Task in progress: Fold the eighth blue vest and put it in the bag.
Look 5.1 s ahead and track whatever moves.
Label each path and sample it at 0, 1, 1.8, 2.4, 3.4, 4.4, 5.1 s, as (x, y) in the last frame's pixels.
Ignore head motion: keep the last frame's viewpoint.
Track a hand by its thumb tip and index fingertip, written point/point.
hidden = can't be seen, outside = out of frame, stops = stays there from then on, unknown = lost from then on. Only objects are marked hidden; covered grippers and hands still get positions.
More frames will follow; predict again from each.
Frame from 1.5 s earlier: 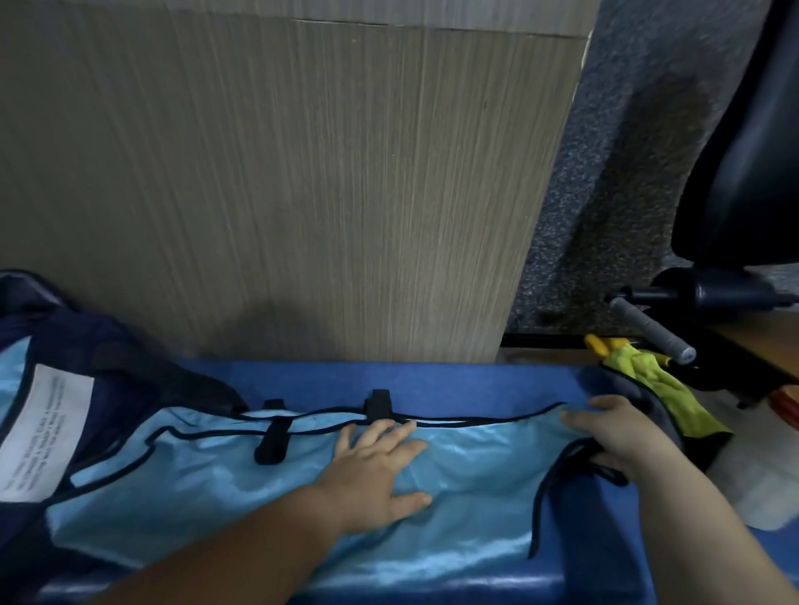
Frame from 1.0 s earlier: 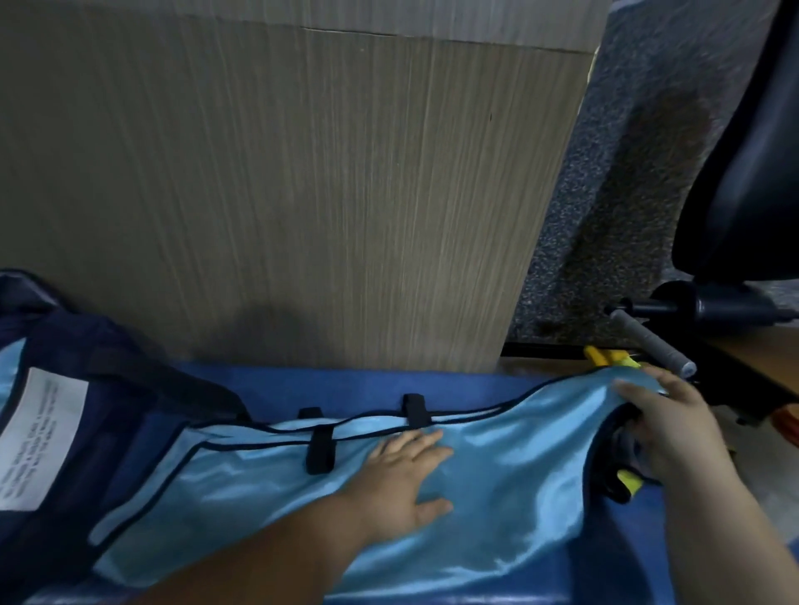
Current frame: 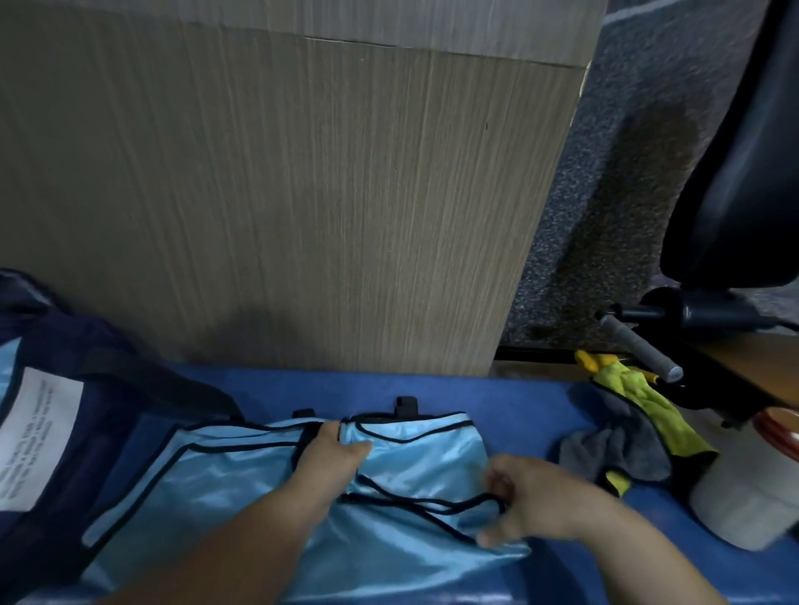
light blue vest with black trim: (337, 511) (313, 498) (302, 500) (308, 508) (472, 497) (410, 497) (400, 467)
left hand: (377, 441)/(362, 436) (429, 502)/(426, 478) (421, 492)/(427, 439) (415, 488)/(410, 436) (417, 462)/(420, 429) (366, 445)/(375, 406) (370, 474)/(379, 466)
right hand: (480, 546)/(487, 499) (491, 441)/(490, 439) (465, 406)/(466, 421) (457, 467)/(479, 485) (540, 413)/(528, 375) (423, 521)/(419, 430) (456, 503)/(445, 500)

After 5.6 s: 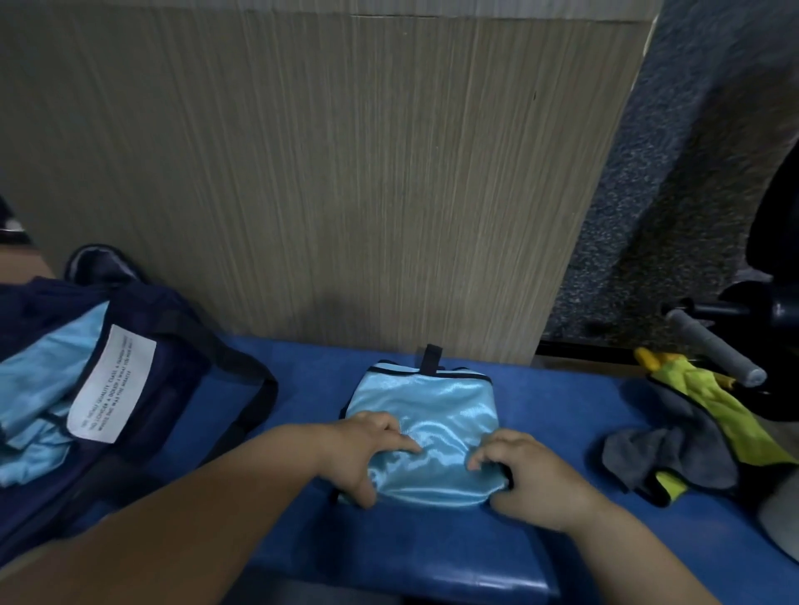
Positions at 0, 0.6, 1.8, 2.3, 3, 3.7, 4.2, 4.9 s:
light blue vest with black trim: (427, 437) (433, 416) (442, 425) (438, 416) (442, 463) (401, 451) (199, 350) (53, 365)
left hand: (369, 498)/(421, 445) (366, 430)/(382, 411) (369, 464)/(395, 434) (371, 404)/(374, 395) (391, 453)/(391, 419) (351, 453)/(353, 436) (117, 346)/(129, 318) (31, 364)/(57, 327)
right hand: (490, 502)/(465, 473) (483, 439)/(484, 452) (497, 477)/(490, 444) (495, 419)/(497, 425) (484, 445)/(490, 431) (453, 435)/(459, 431) (277, 339)/(268, 326) (70, 293)/(111, 265)

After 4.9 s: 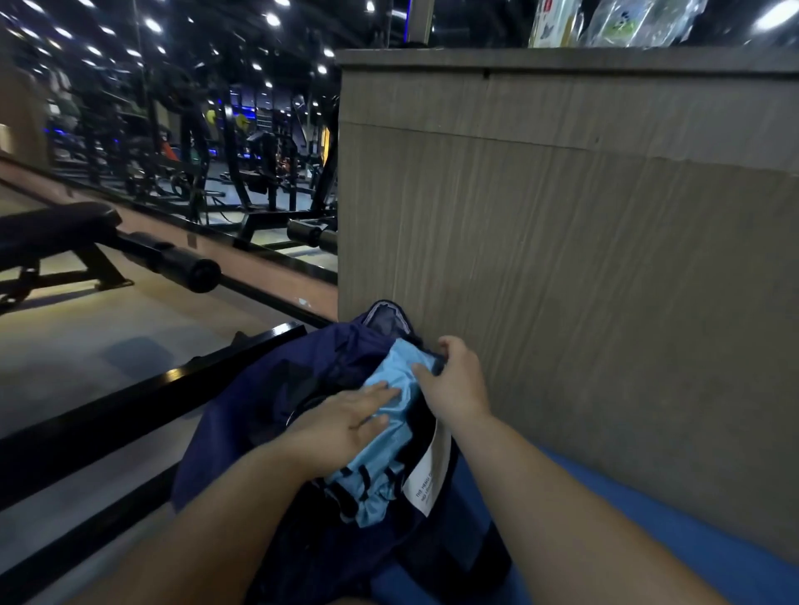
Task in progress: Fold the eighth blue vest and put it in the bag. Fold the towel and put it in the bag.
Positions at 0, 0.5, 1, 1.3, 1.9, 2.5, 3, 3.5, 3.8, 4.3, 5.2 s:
light blue vest with black trim: (390, 418) (402, 400) (436, 412) (419, 418) stops
navy duffel bag with white label: (318, 449) (323, 450) (345, 453) (346, 458) (362, 431) stops
left hand: (388, 417)/(400, 386) (412, 422)/(420, 399) (452, 430)/(452, 417) (376, 380)/(388, 387) (611, 515)/(591, 493) outside outside outside (659, 574)/(673, 561) outside/(691, 583) (652, 539)/(628, 516)
right hand: (416, 359)/(439, 339) (470, 368)/(470, 384) (470, 406)/(464, 425) (477, 428)/(468, 407) (570, 531)/(551, 523) outside outside outside outside outside outside

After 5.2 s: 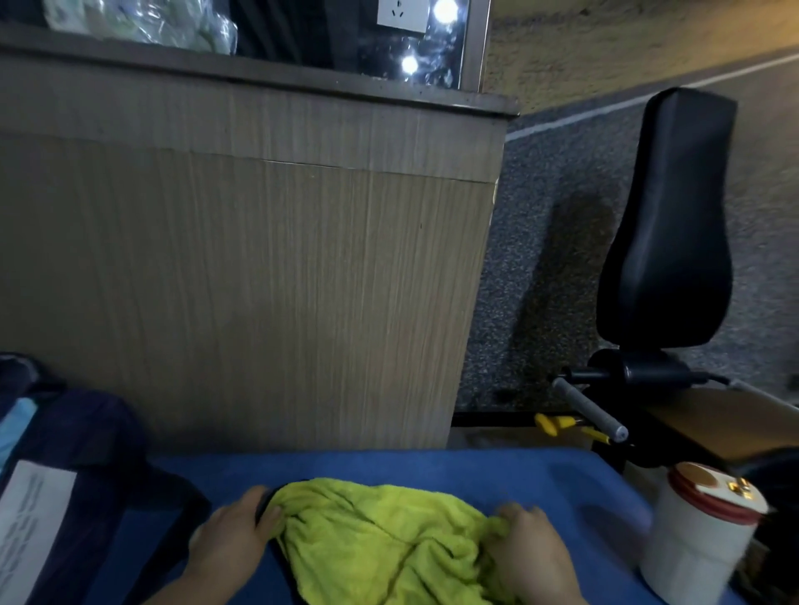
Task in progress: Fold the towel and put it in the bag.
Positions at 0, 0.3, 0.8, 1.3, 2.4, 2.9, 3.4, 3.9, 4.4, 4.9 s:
gray and yellow towel: (393, 546) (383, 519) (371, 537) (367, 551) (385, 560) (398, 560) (408, 558) (396, 561) (388, 571) (391, 563)
left hand: (279, 495)/(272, 483) (241, 469)/(227, 456) unknown
right hand: (491, 519)/(487, 513) (495, 497)/(488, 482) (463, 509)/(493, 482) (482, 558)/(481, 561) (497, 542)/(500, 532) (476, 510)/(487, 493) (478, 494)/(461, 474) (430, 515)/(418, 493) (395, 525)/(411, 519) (397, 485)/(418, 501)

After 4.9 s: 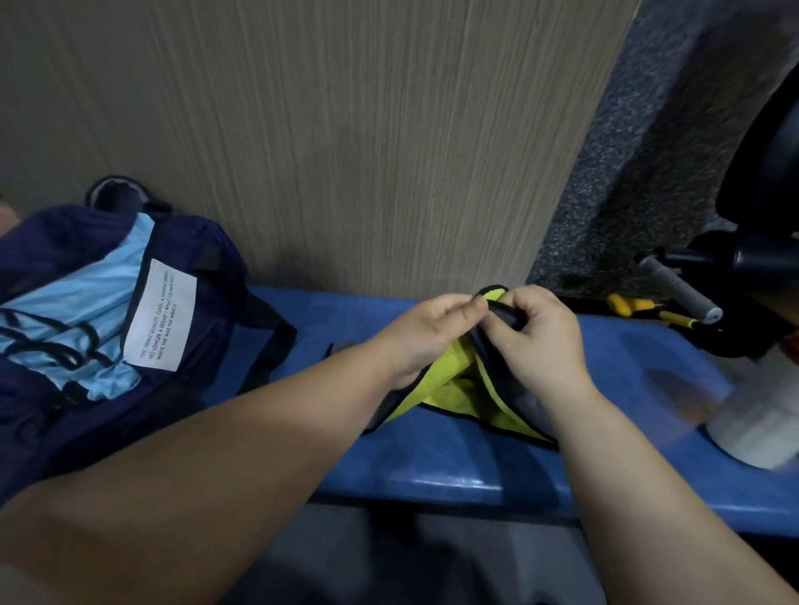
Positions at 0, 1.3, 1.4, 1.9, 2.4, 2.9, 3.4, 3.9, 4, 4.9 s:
gray and yellow towel: (468, 374) (469, 380) (470, 383) (442, 413) (441, 406) (445, 410) (448, 405) (451, 374) (450, 362) (423, 350)
left hand: (494, 300)/(490, 312) (420, 359)/(440, 321) (400, 359)/(418, 331) (437, 338)/(437, 330) (437, 313)/(445, 327) (438, 384)/(456, 328) (443, 327)/(448, 330) (403, 267)/(410, 272) (393, 249)/(401, 253) (359, 253)/(357, 246)
right hand: (478, 314)/(501, 325) (593, 284)/(601, 277) (596, 294)/(599, 283) (439, 374)/(452, 332) (456, 339)/(466, 331) (471, 335)/(481, 340) (479, 326)/(490, 334) (536, 362)/(532, 342) (548, 356)/(544, 344) (551, 297)/(562, 285)

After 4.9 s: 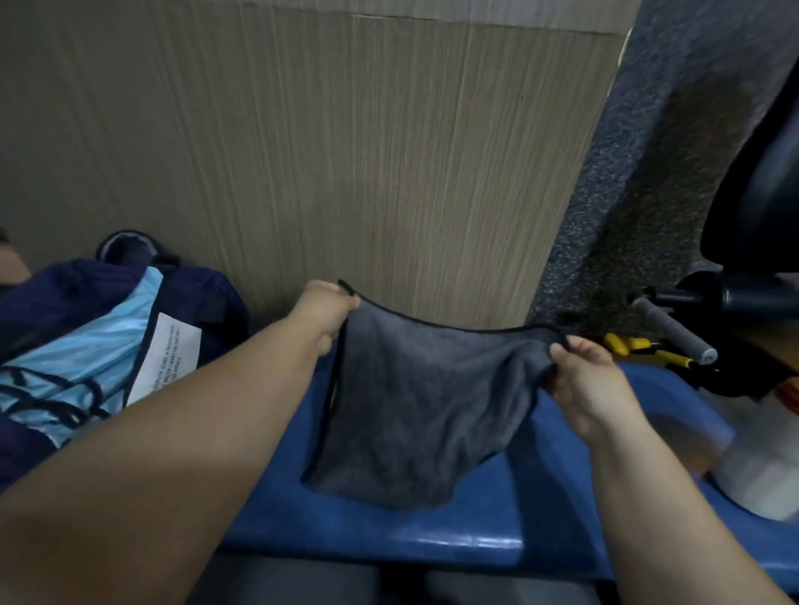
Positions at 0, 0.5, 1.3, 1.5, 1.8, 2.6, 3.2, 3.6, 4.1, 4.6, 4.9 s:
gray and yellow towel: (424, 399) (423, 411) (426, 408) (424, 408) (431, 414) (440, 436) (430, 453) (428, 451) (448, 415) (462, 385) (465, 399)
left hand: (361, 303)/(359, 296) (373, 421)/(345, 392) (390, 408)/(402, 392) (397, 431)/(399, 400) (410, 437)/(399, 399) (349, 417)/(329, 407) (352, 412)/(331, 389) (359, 377)/(342, 386) (349, 346)/(356, 314) (359, 322)/(358, 323) (359, 314)/(357, 332)
right hand: (548, 345)/(558, 333) (488, 424)/(506, 453) (455, 442)/(477, 421) (490, 420)/(489, 414) (534, 427)/(532, 421) (503, 476)/(519, 449) (509, 447)/(541, 448) (498, 445)/(534, 422) (524, 407)/(537, 371) (548, 385)/(557, 382) (561, 368)/(558, 377)

